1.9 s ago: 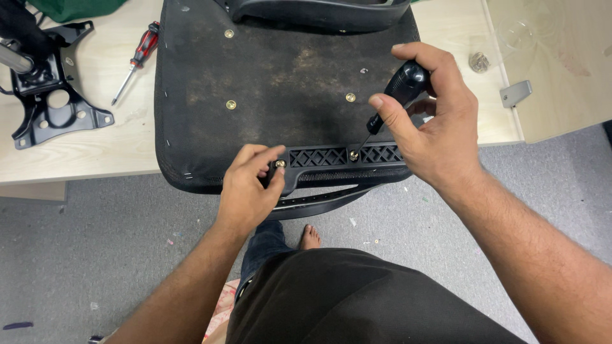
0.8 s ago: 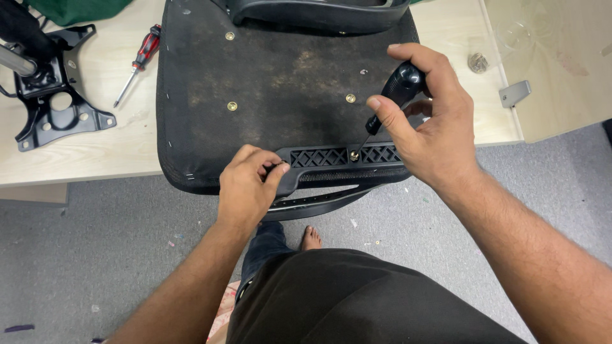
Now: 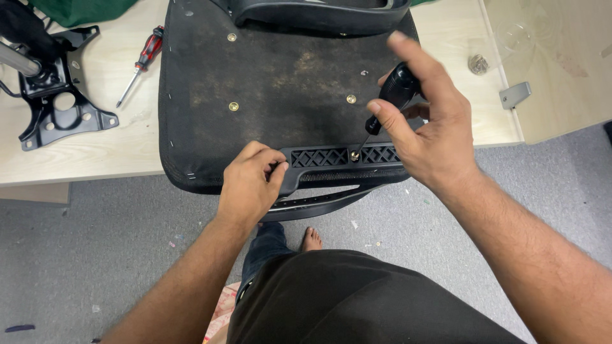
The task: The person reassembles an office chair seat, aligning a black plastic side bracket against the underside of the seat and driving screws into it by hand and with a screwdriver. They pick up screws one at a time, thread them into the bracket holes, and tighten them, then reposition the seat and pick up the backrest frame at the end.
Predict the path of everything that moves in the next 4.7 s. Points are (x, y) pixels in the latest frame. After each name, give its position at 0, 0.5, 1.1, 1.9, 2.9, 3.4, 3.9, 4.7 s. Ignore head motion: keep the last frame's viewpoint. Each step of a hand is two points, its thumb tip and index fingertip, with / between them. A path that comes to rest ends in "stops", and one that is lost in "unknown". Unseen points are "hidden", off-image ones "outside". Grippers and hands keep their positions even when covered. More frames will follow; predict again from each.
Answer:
right hand: (368, 101)/(389, 49) (381, 102)/(393, 65) (375, 105)/(384, 70) (380, 100)/(387, 72) (381, 96)/(383, 52) (375, 105)/(384, 50) (373, 109)/(379, 67) (371, 105)/(380, 61)

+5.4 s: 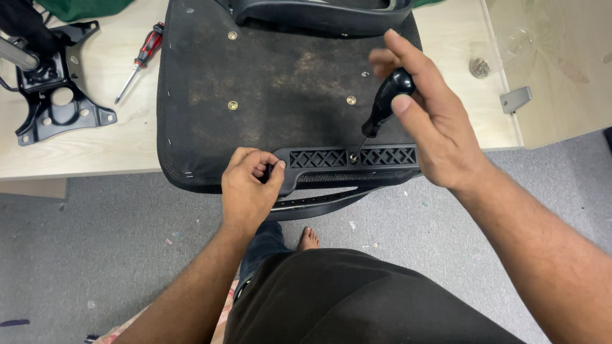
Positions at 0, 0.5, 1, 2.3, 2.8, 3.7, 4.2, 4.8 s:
black-handled screwdriver: (387, 100) (394, 100) (397, 107) (392, 99) (387, 104) (329, 114) (306, 111) (291, 111)
left hand: (281, 165)/(276, 161) (282, 166)/(279, 161) (278, 168)/(278, 162) (295, 193)/(271, 142) (297, 194)/(273, 143) (282, 173)/(278, 150) (284, 170)/(281, 158) (284, 170)/(281, 157)
right hand: (374, 112)/(384, 65) (377, 109)/(383, 50) (378, 109)/(385, 66) (372, 103)/(376, 65) (361, 116)/(384, 81) (315, 126)/(326, 82) (289, 126)/(299, 82) (268, 129)/(280, 78)

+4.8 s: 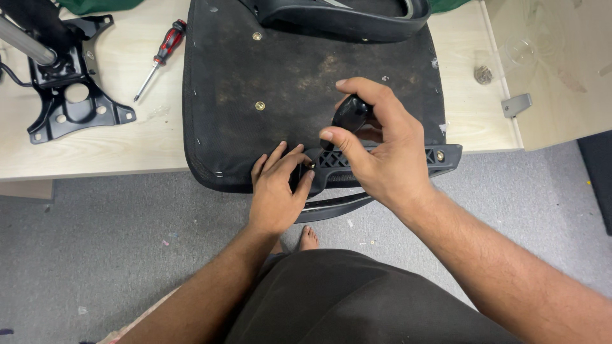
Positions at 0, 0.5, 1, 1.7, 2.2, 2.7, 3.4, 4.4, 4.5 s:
black-handled screwdriver: (348, 118) (337, 112) (342, 107) (337, 109) (331, 110) (336, 109) (346, 113) (333, 114) (334, 120)
left hand: (311, 175)/(307, 162) (310, 173)/(308, 153) (330, 148)/(331, 131) (330, 157)/(332, 145) (326, 156)/(323, 147) (326, 156)/(325, 136) (328, 155)/(324, 150) (345, 143)/(343, 125) (355, 129)/(349, 123)
right hand: (322, 135)/(341, 87) (329, 119)/(325, 77) (339, 106)/(323, 79) (328, 116)/(319, 88) (324, 122)/(318, 84) (326, 121)/(317, 91) (331, 126)/(329, 87) (338, 120)/(321, 86) (335, 130)/(318, 99)

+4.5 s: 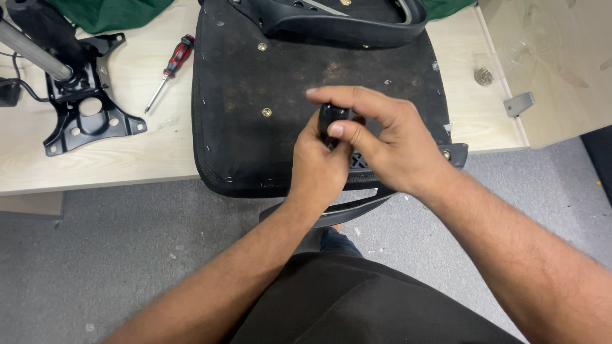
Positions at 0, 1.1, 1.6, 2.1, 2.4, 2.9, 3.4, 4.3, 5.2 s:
black-handled screwdriver: (331, 122) (335, 139) (329, 132) (331, 137) (328, 129) (331, 134) (327, 129) (321, 141) (315, 151)
left hand: (352, 131)/(346, 126) (361, 150)/(357, 135) (359, 140)/(356, 138) (358, 130)/(351, 134) (357, 135)/(348, 144) (355, 138)/(345, 124) (355, 129)/(346, 143) (342, 146)/(340, 150) (335, 158)/(334, 166)
right hand: (332, 132)/(315, 102) (331, 150)/(317, 118) (327, 147)/(317, 110) (324, 149)/(318, 111) (322, 143)/(317, 106) (324, 149)/(320, 112) (318, 145)/(316, 106) (308, 159)/(311, 112) (312, 171)/(298, 125)

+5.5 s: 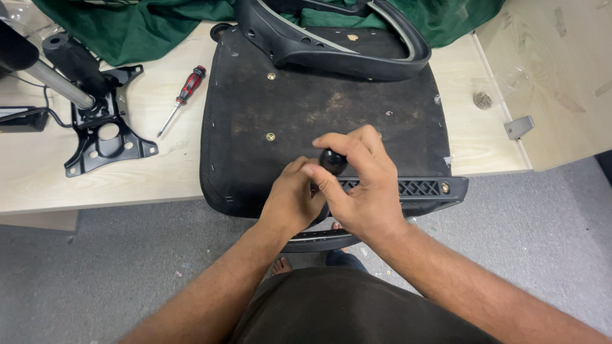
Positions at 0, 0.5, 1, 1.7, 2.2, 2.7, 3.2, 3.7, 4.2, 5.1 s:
black-handled screwdriver: (331, 163) (319, 156) (318, 152) (298, 157) (326, 149) (367, 152) (460, 151) (438, 153) (420, 151) (416, 149)
brass screw: hidden hidden hidden hidden hidden (326, 189) (322, 189) (318, 188) (314, 188) hidden
left hand: (331, 188)/(326, 173) (319, 191)/(309, 189) (316, 191)/(311, 186) (319, 185)/(312, 171) (318, 187)/(315, 183) (327, 197)/(323, 188) (358, 203)/(354, 174) (358, 200)/(353, 172) (405, 180)/(403, 157) (405, 179)/(397, 165)
right hand: (308, 169)/(316, 144) (304, 170)/(297, 138) (286, 160)/(308, 176) (263, 168)/(293, 188) (292, 127)/(306, 158) (350, 124)/(354, 158) (486, 106)/(466, 147) (456, 113)/(438, 150) (450, 110)/(423, 142) (441, 101)/(417, 143)

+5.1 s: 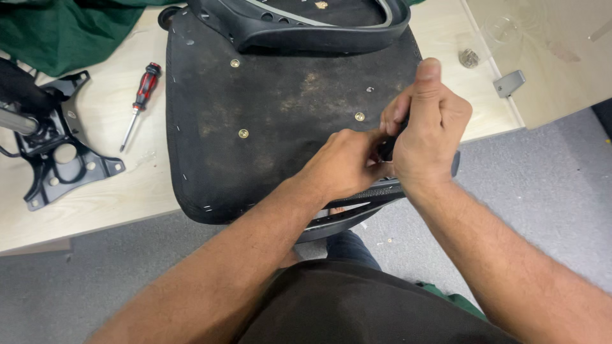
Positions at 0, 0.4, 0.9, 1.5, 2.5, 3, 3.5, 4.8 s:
left hand: (394, 166)/(385, 150) (403, 165)/(385, 157) (398, 162)/(396, 147) (393, 162)/(393, 154) (397, 163)/(389, 155) (394, 158)/(390, 153) (391, 159)/(392, 149) (393, 169)/(392, 167)
right hand: (424, 78)/(402, 127) (416, 62)/(403, 120) (425, 76)/(404, 127) (401, 94)/(396, 124) (398, 89)/(401, 129) (396, 85)/(403, 122) (399, 89)/(405, 125) (371, 110)/(386, 145)

